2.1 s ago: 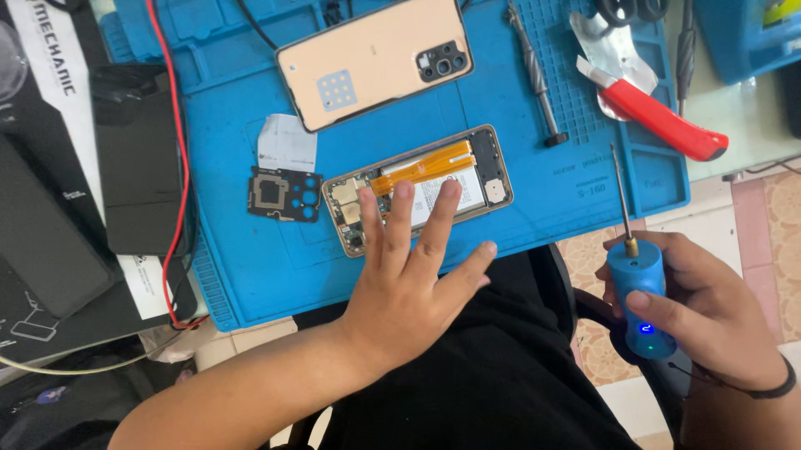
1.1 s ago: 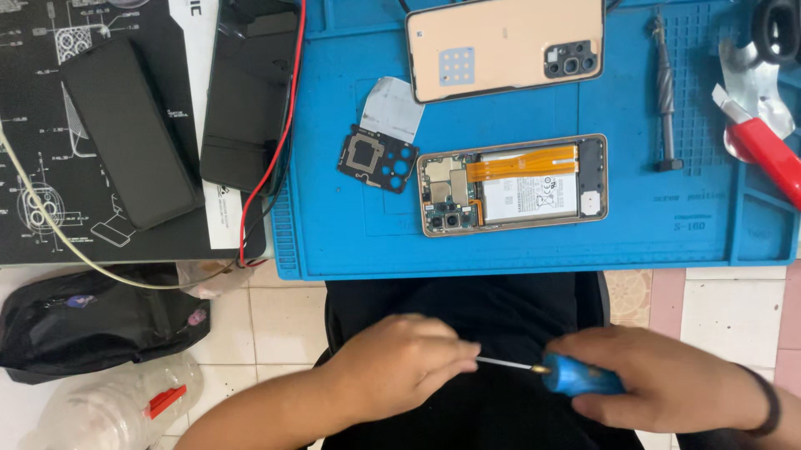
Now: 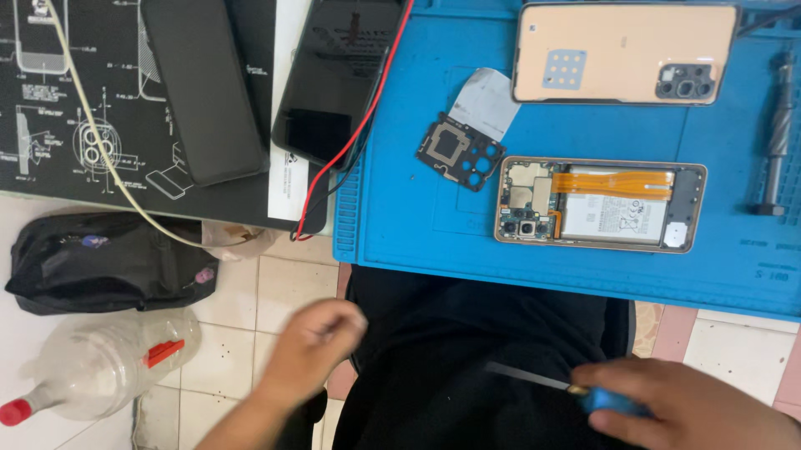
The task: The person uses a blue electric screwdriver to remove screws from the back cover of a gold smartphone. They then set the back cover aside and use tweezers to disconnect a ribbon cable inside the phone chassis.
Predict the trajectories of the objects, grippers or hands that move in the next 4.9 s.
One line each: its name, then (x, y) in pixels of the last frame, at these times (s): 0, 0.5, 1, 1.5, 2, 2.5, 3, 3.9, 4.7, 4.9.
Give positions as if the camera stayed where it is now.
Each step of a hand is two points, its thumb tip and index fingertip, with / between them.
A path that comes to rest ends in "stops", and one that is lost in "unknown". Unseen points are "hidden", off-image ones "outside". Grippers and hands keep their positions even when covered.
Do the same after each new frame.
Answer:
blue electric screwdriver: (616, 404) (661, 367) (643, 196) outside outside outside stops
black motherboard cover with grey sheet: (466, 140) (466, 140) (466, 140) (466, 140) (466, 140) (466, 140) (466, 140) (458, 139) (553, 199) (550, 197)
left hand: (354, 332)/(360, 330) (224, 231)/(206, 236) (220, 198)/(182, 198) (185, 191)/(194, 217) (118, 223)/(114, 219) (252, 327)/(240, 303) (464, 220)/(399, 136) (469, 217)/(388, 134) (504, 250)/(477, 190) (504, 247)/(482, 203)
right hand: (601, 425)/(582, 389) (652, 355)/(635, 347) (621, 166)/(651, 83) outside outside (643, 160)/(646, 121) (502, 163)/(433, 111) (455, 114)/(433, 117) (568, 167)/(567, 153) (559, 169)/(559, 157)

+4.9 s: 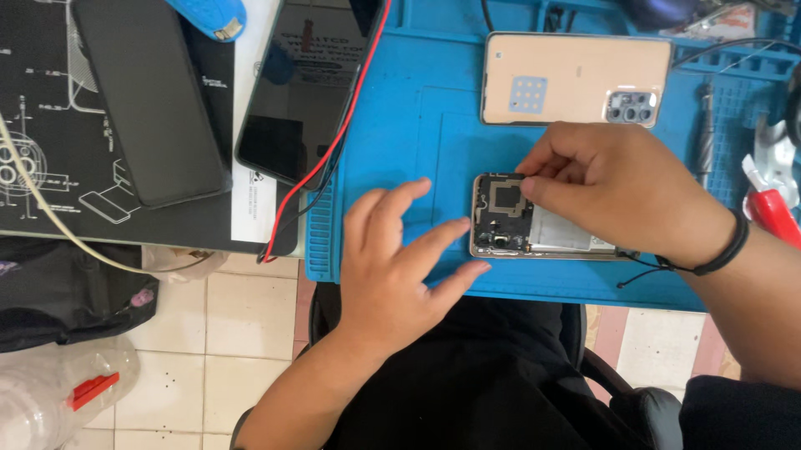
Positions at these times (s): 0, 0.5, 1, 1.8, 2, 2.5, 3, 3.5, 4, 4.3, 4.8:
black motherboard cover with grey sheet: (519, 215) (516, 219) (512, 216) (508, 219) (505, 218) (506, 219) (506, 217) (508, 217) (510, 218) (472, 168) (405, 175)
left hand: (481, 265)/(460, 223) (481, 262)/(471, 223) (483, 260)/(477, 215) (478, 257)/(472, 213) (478, 260)/(471, 213) (476, 274)/(463, 216) (497, 283)/(479, 203) (507, 276)/(475, 197) (445, 258)/(407, 196) (339, 221)/(324, 179) (347, 243)/(347, 224)
right hand: (528, 188)/(526, 177) (521, 196)/(532, 182) (508, 193)/(533, 184) (516, 184)/(519, 173) (559, 221)/(534, 197) (541, 288)/(517, 257) (518, 278)/(523, 223) (521, 254)/(533, 190) (525, 261)/(531, 195) (484, 208)/(496, 139) (446, 224)/(452, 170)

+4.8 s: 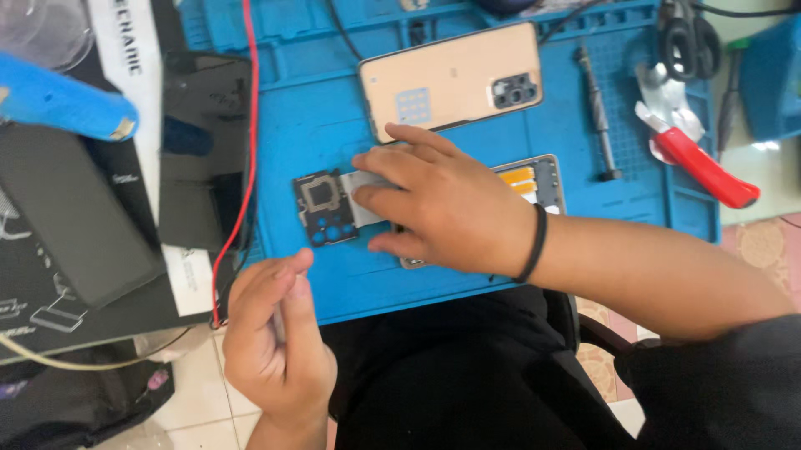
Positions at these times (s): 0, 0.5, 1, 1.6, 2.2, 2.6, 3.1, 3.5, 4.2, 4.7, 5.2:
black motherboard cover with grey sheet: (337, 205) (351, 194) stops
small black speaker module: (546, 183) (546, 183) (564, 184) (568, 221) (655, 173) (655, 173) (655, 173) (655, 173) (655, 173) hidden hidden
left hand: (292, 285)/(284, 268) (481, 299)/(460, 251) (530, 253)/(538, 154) (528, 252)/(510, 160) (523, 259)/(510, 188) (529, 257)/(512, 188) (526, 260)/(509, 190) (525, 260)/(506, 189) (528, 253)/(527, 161) (530, 253)/(533, 174) (554, 231)/(528, 175)
right hand: (380, 242)/(366, 192) (582, 175)/(574, 157) (587, 170)/(547, 178) (602, 192)/(587, 191) (624, 181)/(621, 159) (562, 184)/(561, 167) (550, 182)/(562, 167) (553, 179)/(559, 164) (611, 183)/(610, 152) (588, 222)/(603, 190) (567, 198)/(573, 159)

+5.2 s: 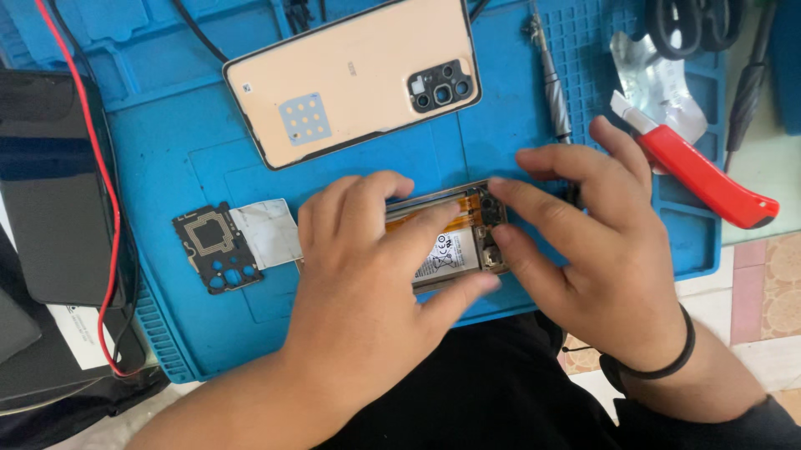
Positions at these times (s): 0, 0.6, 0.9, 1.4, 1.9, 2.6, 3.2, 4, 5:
left hand: (478, 283)/(444, 213) (452, 323)/(412, 329) (275, 323)/(257, 320) (302, 299)/(271, 297) (311, 303)/(280, 300) stops
right hand: (501, 235)/(502, 191) (650, 201)/(670, 184) (615, 158)/(631, 125) outside outside unknown

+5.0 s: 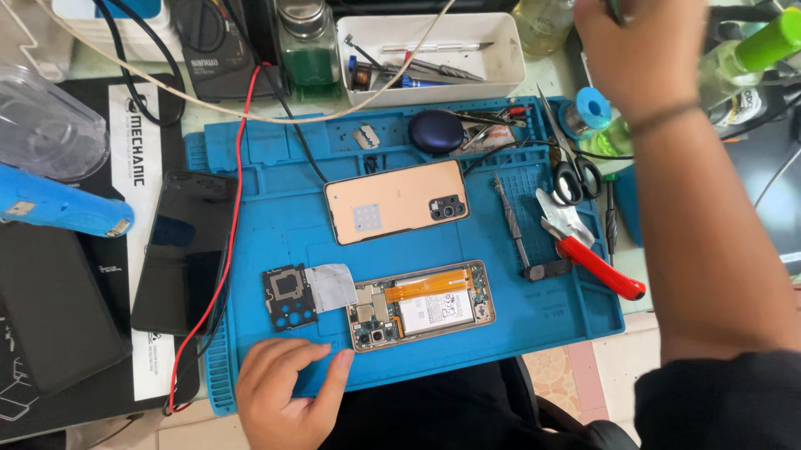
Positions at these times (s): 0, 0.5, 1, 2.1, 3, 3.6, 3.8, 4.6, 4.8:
black cleaning brush: hidden outside hidden outside outside hidden hidden (572, 286) (566, 288)
left hand: (345, 355)/(322, 350) (344, 352)/(322, 348) (345, 354)/(323, 350) (346, 354)/(324, 348) (348, 356)/(325, 349) (349, 354)/(325, 350) (342, 349)/(325, 347) (462, 308)/(455, 279) (450, 290)/(478, 262)

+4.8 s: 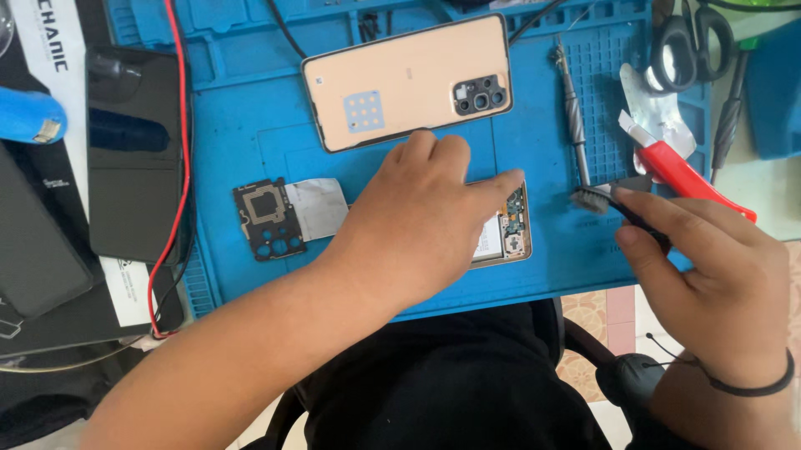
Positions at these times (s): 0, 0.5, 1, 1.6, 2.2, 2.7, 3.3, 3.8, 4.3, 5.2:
black cleaning brush: (630, 214) (613, 207) (569, 196) (554, 191) (582, 190) (544, 220) (546, 216) (558, 203) (561, 193) (558, 191)
orange ribbon cable: (456, 201) (487, 197) (493, 207) (495, 206) (494, 204) hidden hidden (497, 207) stops
left hand: (469, 213)/(509, 177) (486, 212)/(488, 198) (474, 215)/(476, 210) (480, 212)/(477, 211) (481, 223)/(477, 208) (485, 216)/(471, 205) (493, 214)/(476, 203) stops
right hand: (621, 229)/(629, 191) (613, 225)/(619, 194) (593, 213)/(577, 184) (581, 199)/(553, 183) (602, 205)/(597, 173) (561, 232)/(566, 212) (562, 227)/(569, 209) (574, 205)/(582, 203) (572, 190)/(586, 192) (568, 195)/(581, 197)

